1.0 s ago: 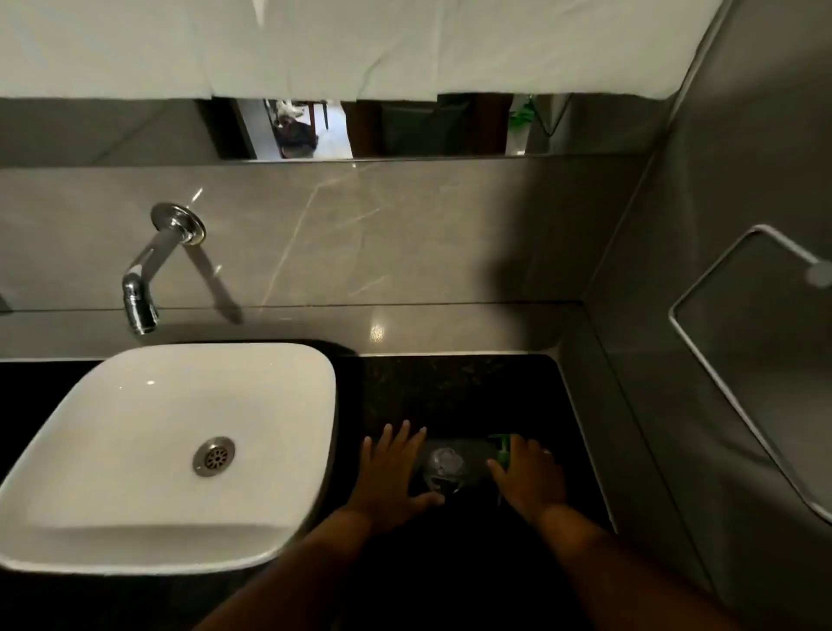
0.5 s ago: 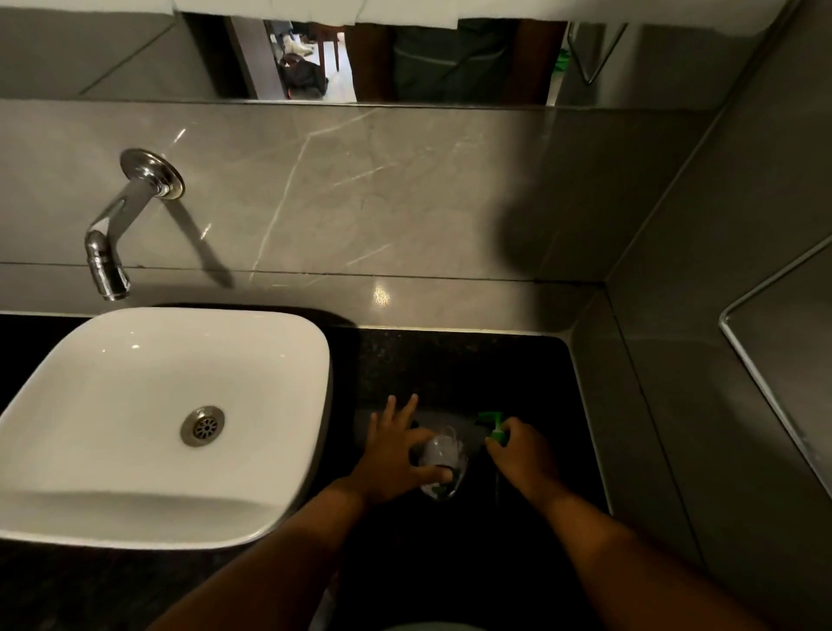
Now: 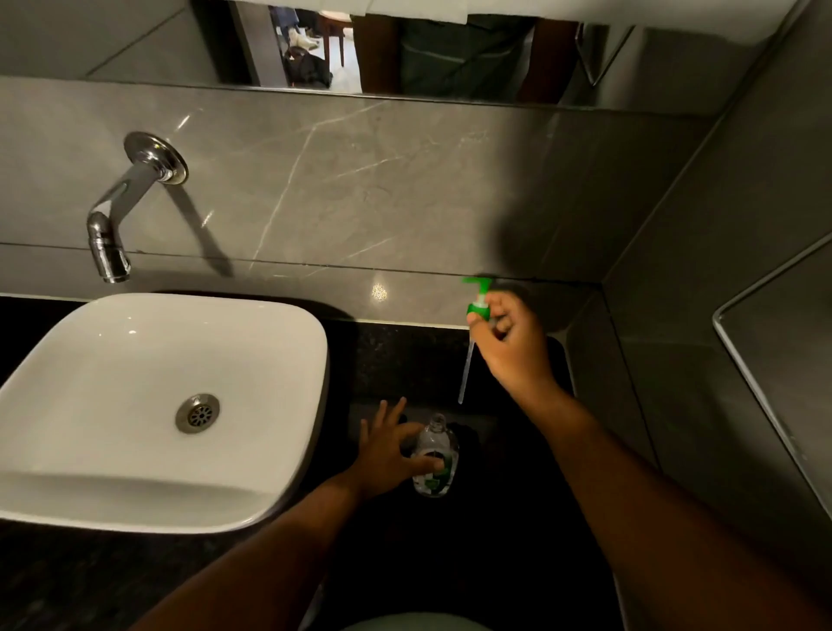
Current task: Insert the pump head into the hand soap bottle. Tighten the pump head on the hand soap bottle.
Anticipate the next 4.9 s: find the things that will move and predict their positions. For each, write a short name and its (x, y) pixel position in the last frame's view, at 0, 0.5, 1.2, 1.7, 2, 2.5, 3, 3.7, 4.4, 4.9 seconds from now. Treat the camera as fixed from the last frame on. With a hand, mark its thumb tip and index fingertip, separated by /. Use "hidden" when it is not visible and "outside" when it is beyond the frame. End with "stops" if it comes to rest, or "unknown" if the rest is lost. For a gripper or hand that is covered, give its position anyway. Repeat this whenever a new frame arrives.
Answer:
green pump head with tube: (478, 307) (457, 345) (437, 417) (445, 418) (455, 424) (436, 416) (446, 420) (434, 416) (440, 418) (439, 410)
right hand: (468, 316)/(476, 301) (450, 354)/(454, 338) (427, 436)/(443, 408) (420, 431)/(457, 384) (422, 432)/(457, 393) (430, 429)/(460, 382) (427, 431)/(455, 389) (434, 434)/(438, 396) (436, 428)/(427, 400) (429, 422)/(427, 406)

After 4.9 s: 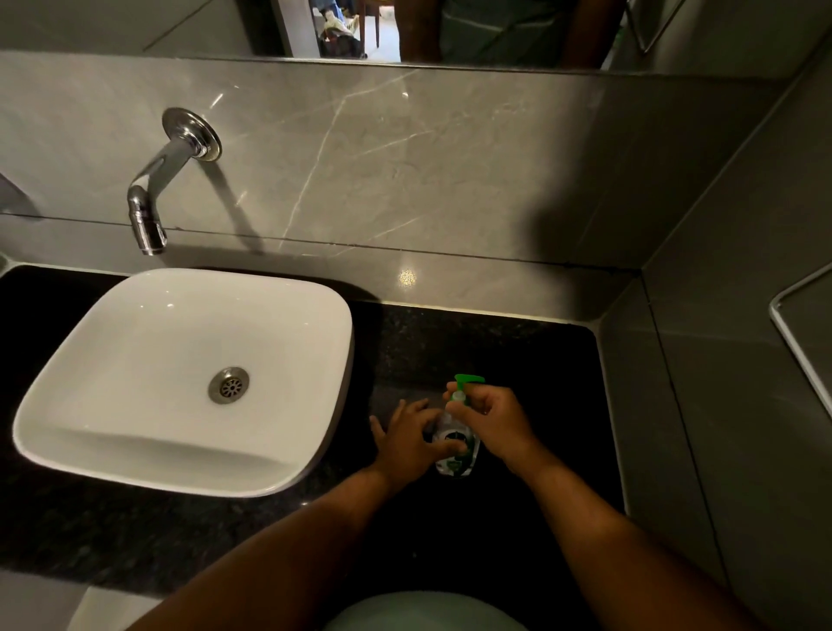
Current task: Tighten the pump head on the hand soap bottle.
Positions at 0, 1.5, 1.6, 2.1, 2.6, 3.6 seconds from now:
green pump head with tube: (460, 394) (472, 411) (468, 411) (467, 403) (459, 436) (457, 438)
left hand: (466, 442)/(449, 409) (467, 456)/(454, 419) (465, 456)/(453, 416) (464, 445)/(450, 410) (461, 460)/(447, 420) (458, 455)/(446, 418)
right hand: (450, 406)/(449, 389) (455, 425)/(454, 403) (455, 426)/(451, 408) (445, 418)/(465, 396) (471, 438)/(469, 430) (458, 431)/(452, 448)

